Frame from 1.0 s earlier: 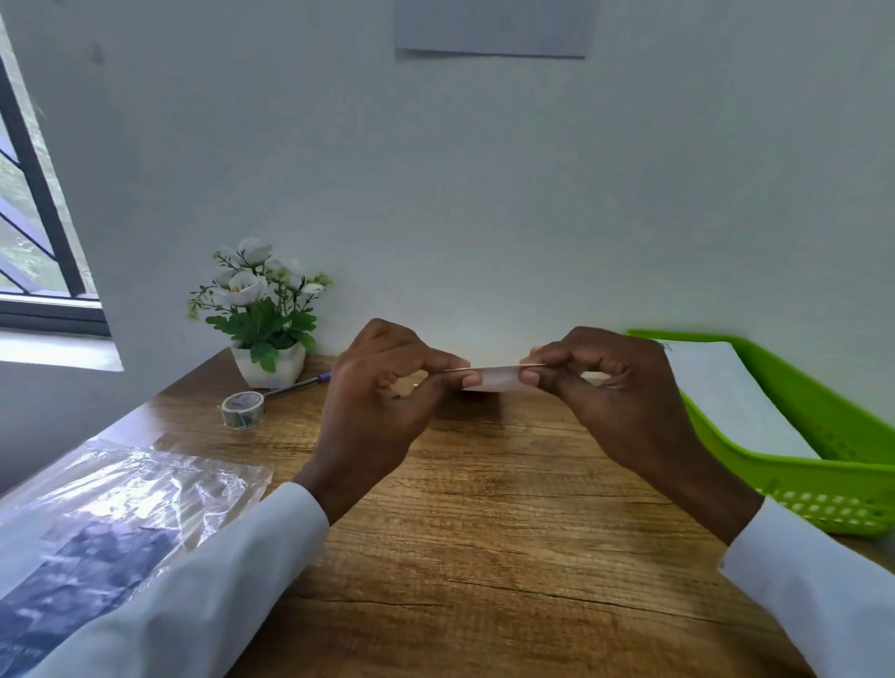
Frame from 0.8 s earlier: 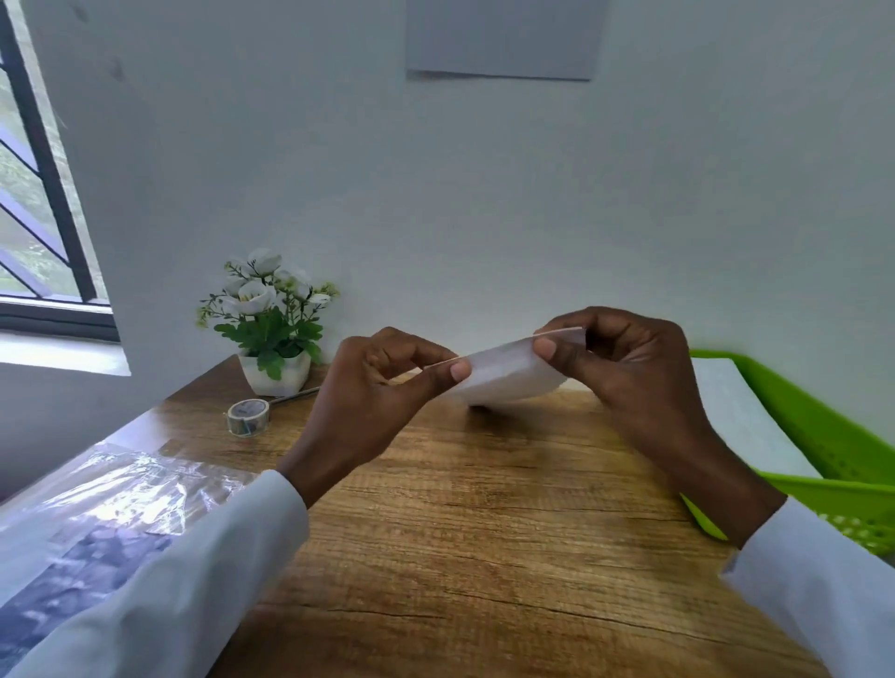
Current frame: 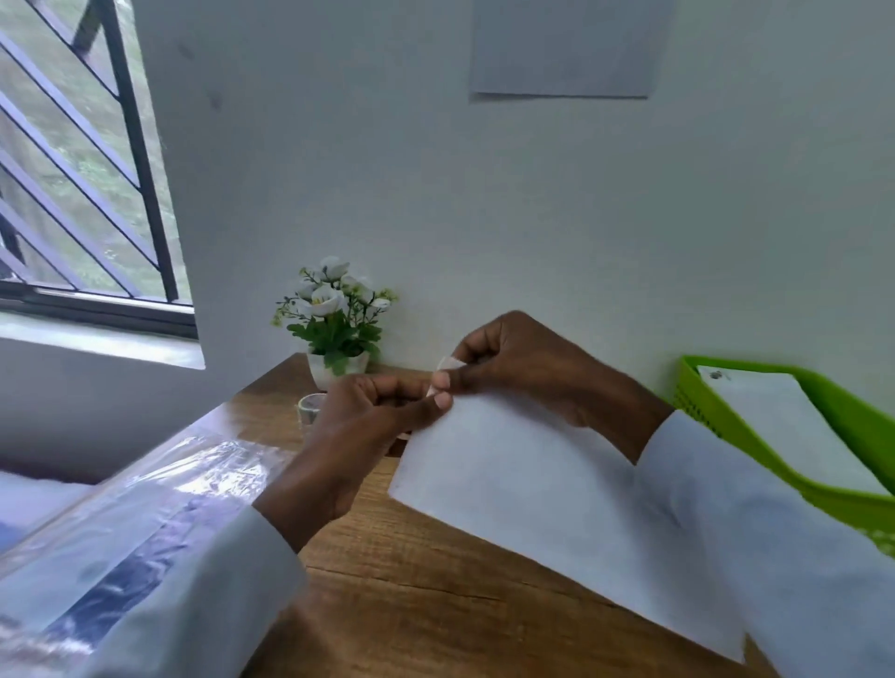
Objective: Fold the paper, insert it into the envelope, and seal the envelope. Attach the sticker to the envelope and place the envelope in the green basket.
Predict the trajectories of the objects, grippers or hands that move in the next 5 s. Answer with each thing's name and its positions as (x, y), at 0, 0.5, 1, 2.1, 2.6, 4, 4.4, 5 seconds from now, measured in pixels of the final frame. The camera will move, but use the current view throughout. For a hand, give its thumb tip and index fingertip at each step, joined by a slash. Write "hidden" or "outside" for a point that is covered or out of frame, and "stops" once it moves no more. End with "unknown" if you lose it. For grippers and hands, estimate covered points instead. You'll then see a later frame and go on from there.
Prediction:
white envelope: (566, 503) (533, 511) (531, 521) (508, 519) stops
small teal sticker: hidden hidden hidden hidden hidden (480, 393) (618, 451) (636, 500)
left hand: (447, 402)/(450, 402) (430, 447)/(423, 451) (412, 524)/(391, 495) (290, 418)/(304, 403) (300, 412)/(300, 410) (474, 394)/(472, 353) (606, 441)/(612, 390) (619, 519)/(613, 472)
right hand: (437, 381)/(445, 384) (419, 416)/(426, 418) (404, 454)/(422, 450) (314, 418)/(308, 398) (317, 407)/(316, 399) (489, 402)/(498, 390) (621, 447)/(646, 436) (640, 494)/(672, 483)

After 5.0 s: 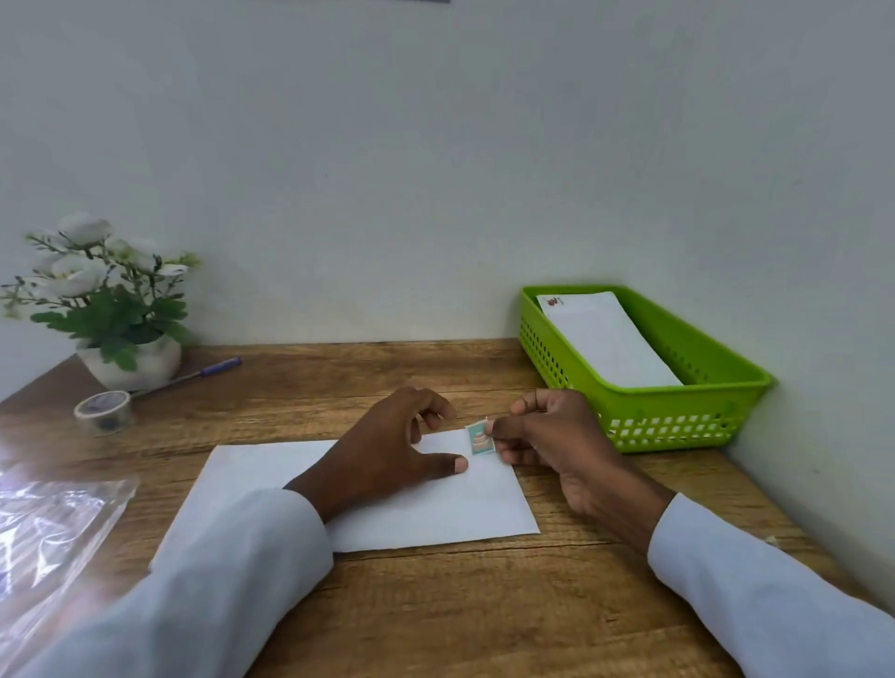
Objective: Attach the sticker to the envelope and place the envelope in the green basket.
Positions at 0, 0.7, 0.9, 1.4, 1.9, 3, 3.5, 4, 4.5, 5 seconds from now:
white envelope: (350, 492) (350, 492) (350, 492) (350, 492) (350, 492) (350, 492) (350, 492) (348, 491) (402, 353) (614, 194)
small teal sticker: (481, 438) (479, 438) (478, 439) (477, 442) (478, 442) (479, 444) (483, 447) (476, 438) (435, 170) (549, 53)
left hand: (468, 460)/(458, 415) (466, 459)/(477, 436) (464, 458)/(477, 436) (484, 444)/(476, 429) (478, 442)/(473, 417) (456, 432)/(438, 428) (452, 428)/(437, 431) (441, 420)/(433, 428) (398, 207)/(404, 226) (524, 124)/(520, 120)
right hand: (485, 431)/(511, 414) (483, 438)/(501, 423) (478, 438)/(497, 427) (465, 447)/(483, 437) (492, 447)/(475, 442) (496, 452)/(464, 448) (506, 448)/(477, 431) (511, 436)/(490, 426) (482, 350)/(457, 356) (675, 136)/(657, 160)

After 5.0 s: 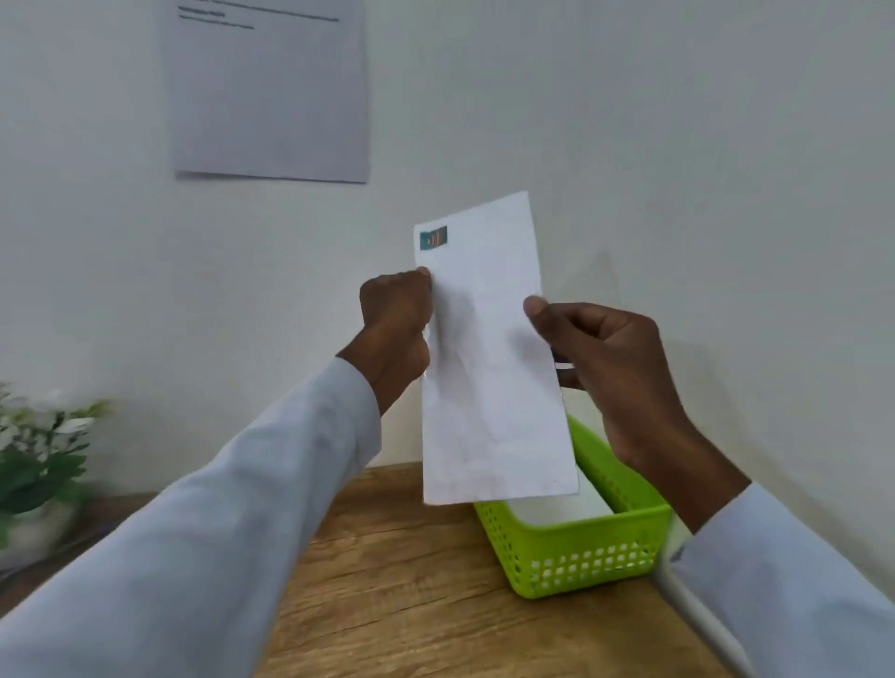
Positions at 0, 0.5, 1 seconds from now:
white envelope: (489, 356) (527, 408) (539, 464)
small teal sticker: (434, 238) (464, 323) (484, 409)
left hand: (427, 281)/(422, 280) (460, 362)/(461, 361) (478, 429)/(475, 419)
right hand: (535, 306)/(527, 322) (555, 378)/(556, 382) (578, 435)/(575, 426)

